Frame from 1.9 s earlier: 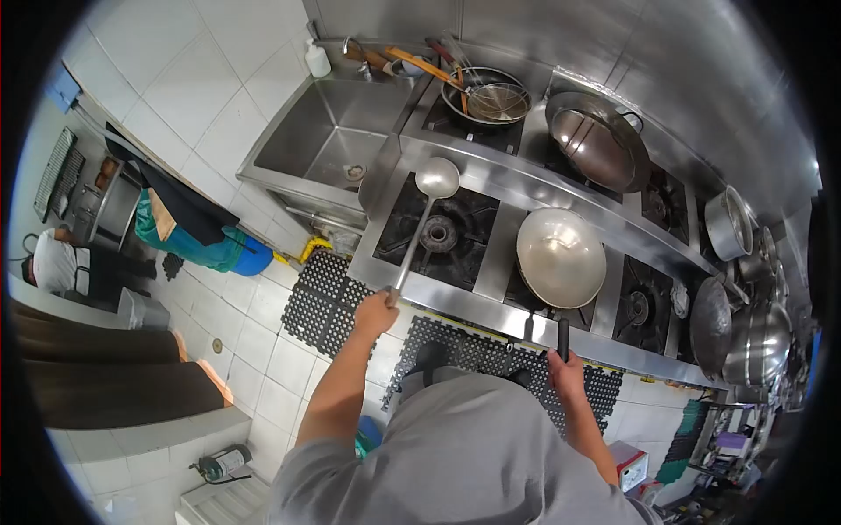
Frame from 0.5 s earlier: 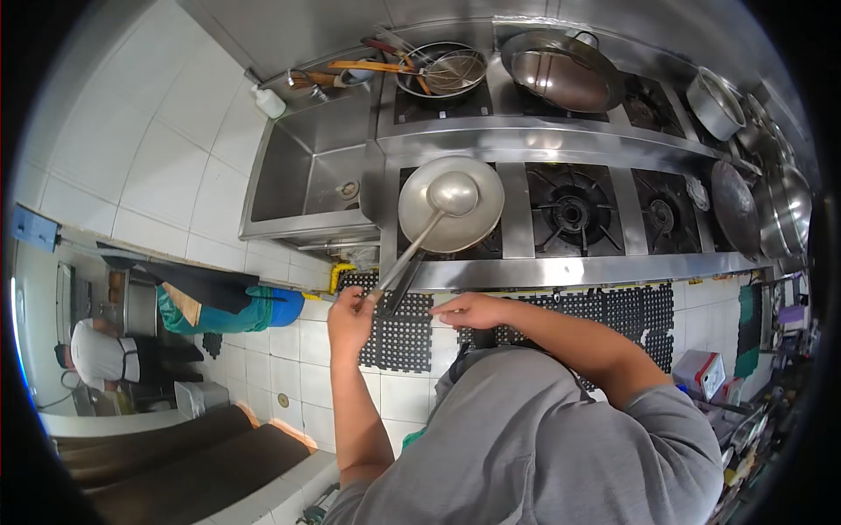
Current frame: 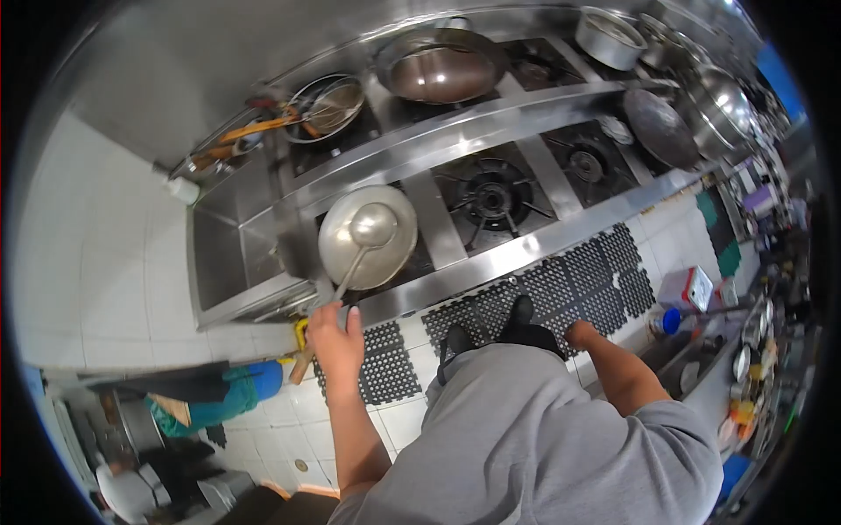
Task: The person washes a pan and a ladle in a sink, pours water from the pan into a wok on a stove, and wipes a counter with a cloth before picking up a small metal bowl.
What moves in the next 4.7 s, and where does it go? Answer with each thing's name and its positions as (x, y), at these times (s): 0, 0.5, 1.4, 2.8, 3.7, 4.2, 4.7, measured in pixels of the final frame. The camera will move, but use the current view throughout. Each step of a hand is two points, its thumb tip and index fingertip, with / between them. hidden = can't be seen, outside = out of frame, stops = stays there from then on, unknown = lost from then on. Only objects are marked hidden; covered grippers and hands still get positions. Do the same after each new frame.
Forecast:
left hand: (353, 312)/(340, 305) (448, 347)/(439, 347) (323, 328)/(310, 330) (589, 291)/(569, 302) (636, 278)/(629, 271) (670, 316)/(666, 311) (651, 368)/(647, 367)
right hand: (565, 338)/(571, 339) (571, 334)/(574, 333) (540, 337)/(542, 334) (623, 346)/(620, 348) (632, 368)/(626, 372) (617, 384)/(609, 388) (626, 476)/(623, 482)

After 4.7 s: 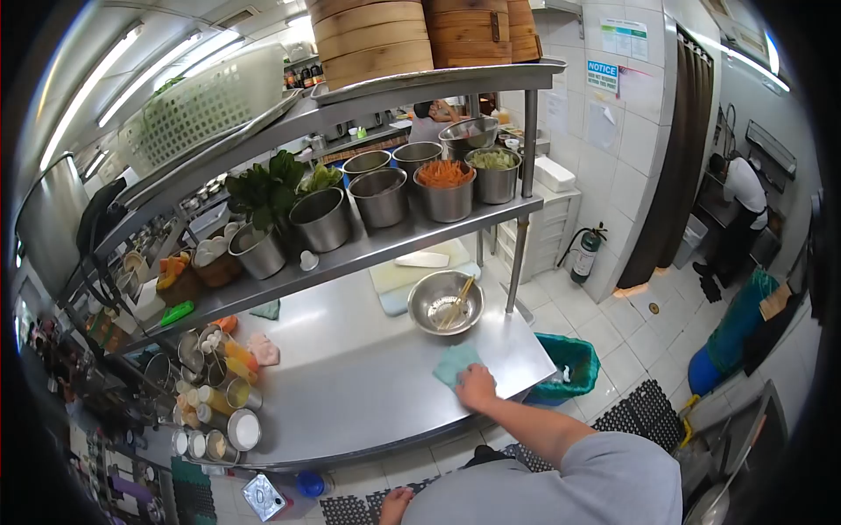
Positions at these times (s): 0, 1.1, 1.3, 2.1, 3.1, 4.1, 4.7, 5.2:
light teal cloth: (459, 366) (335, 414) (314, 425) (308, 422) (309, 421) hidden hidden (309, 422)
left hand: (409, 490)/(407, 488) (355, 426)/(341, 405) (330, 433)/(311, 412) (330, 423)/(305, 409) (331, 424)/(307, 410) unknown

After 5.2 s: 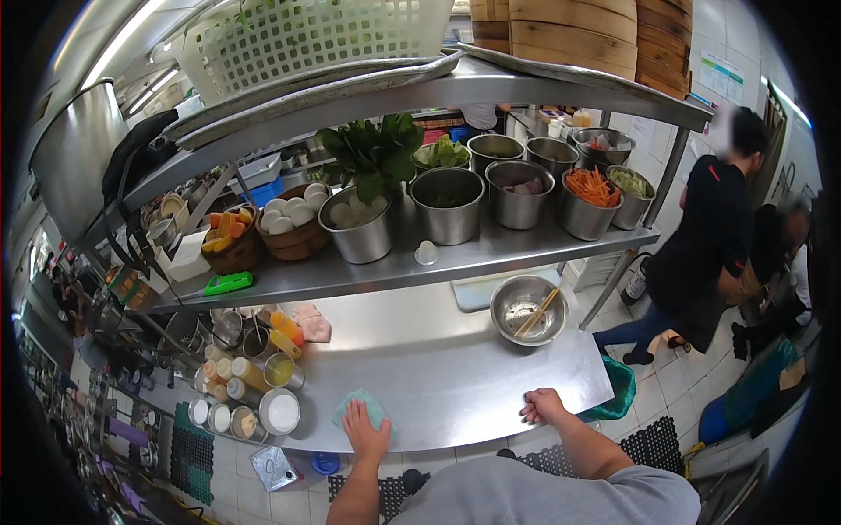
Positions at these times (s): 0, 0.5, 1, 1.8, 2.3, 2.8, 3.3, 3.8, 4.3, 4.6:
right hand: (528, 397)/(527, 402) (528, 396)/(527, 402) (528, 396)/(527, 402) (528, 396)/(527, 402) (528, 396)/(527, 402) (528, 396)/(527, 402) (528, 396)/(527, 402) (528, 396)/(527, 402) (528, 399)/(527, 404) (555, 397)/(555, 398)

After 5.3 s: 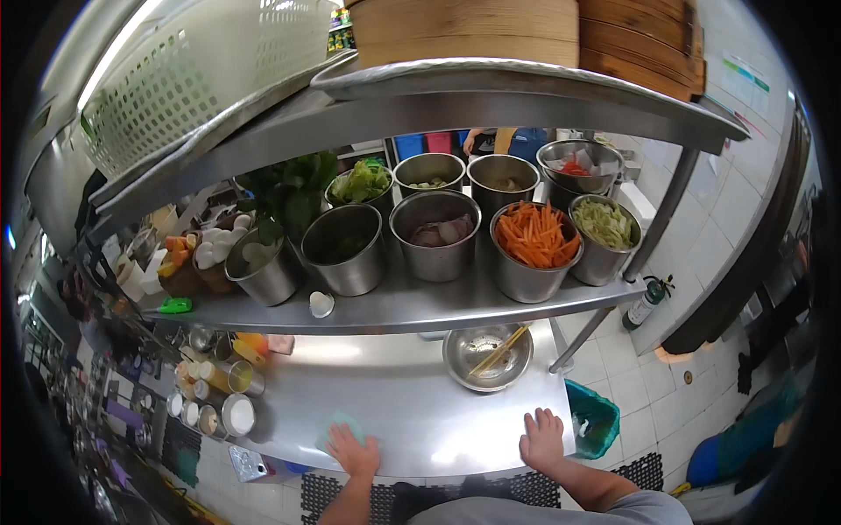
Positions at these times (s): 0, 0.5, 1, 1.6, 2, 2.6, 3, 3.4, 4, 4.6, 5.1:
light teal cloth: (342, 436) (340, 436) (342, 434) (343, 433) (343, 439) (339, 430) (341, 434) (359, 444) (519, 433) (544, 409) (544, 395)
left hand: (370, 439)/(343, 426) (368, 438)/(343, 425) (367, 437)/(343, 423) (368, 437)/(344, 424) (370, 437)/(344, 424) (367, 436)/(341, 419) (366, 444)/(343, 418) (385, 469)/(363, 435) (547, 449)/(531, 419) (572, 422)/(561, 398) (582, 376)/(564, 370)
right hand: (525, 439)/(531, 417) (522, 439)/(527, 416) (522, 438)/(527, 415) (523, 437)/(527, 415) (525, 438)/(530, 416) (520, 440)/(529, 421) (484, 486)/(489, 468) outside outside (620, 521)/(617, 523) (693, 460)/(691, 463)

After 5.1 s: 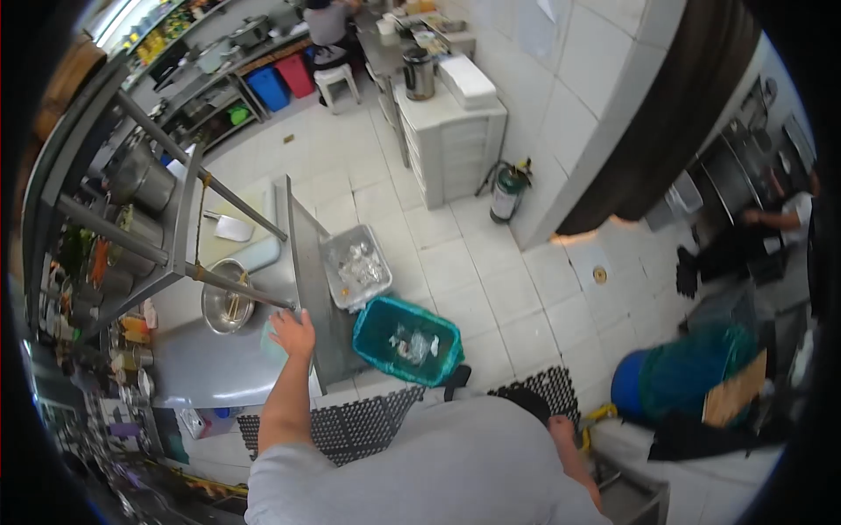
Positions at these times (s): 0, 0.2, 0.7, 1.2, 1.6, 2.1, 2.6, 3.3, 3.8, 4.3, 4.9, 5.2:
left hand: (309, 316)/(288, 311) (350, 323)/(335, 319) (491, 424)/(486, 439) (410, 284)/(405, 293) (428, 272)/(422, 282) (453, 273)/(453, 278) (466, 295)/(457, 294) (443, 242)/(456, 253) (495, 297)/(495, 308) (514, 330)/(510, 339) (495, 421)/(495, 428) (503, 407)/(504, 412)
right hand: (548, 418)/(549, 419) (564, 382)/(566, 379) (603, 316)/(603, 316) (520, 232)/(520, 232) (492, 193)/(493, 195) (463, 159)/(462, 159) (469, 189)/(470, 189) (510, 219)/(512, 219) (547, 236)/(549, 237) (558, 251)/(559, 252) (573, 303)/(575, 303) (564, 299)/(566, 298)

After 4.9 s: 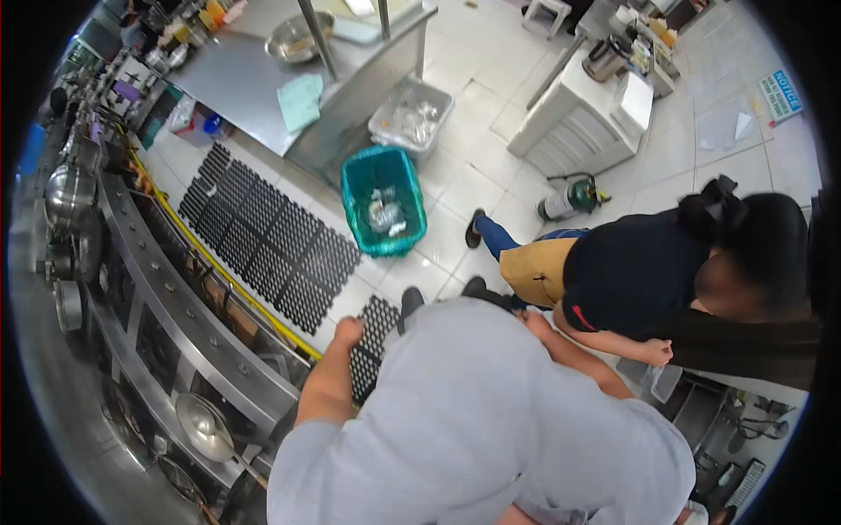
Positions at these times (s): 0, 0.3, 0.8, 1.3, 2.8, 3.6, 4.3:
left hand: (366, 321)/(360, 327) (383, 318)/(379, 323) (407, 231)/(400, 240) (451, 155)/(448, 168) (450, 18)/(451, 23) outside outside
right hand: (516, 317)/(517, 319) (515, 303)/(517, 306) (534, 241)/(534, 249) (548, 151)/(549, 156) outside/(519, 1) outside outside

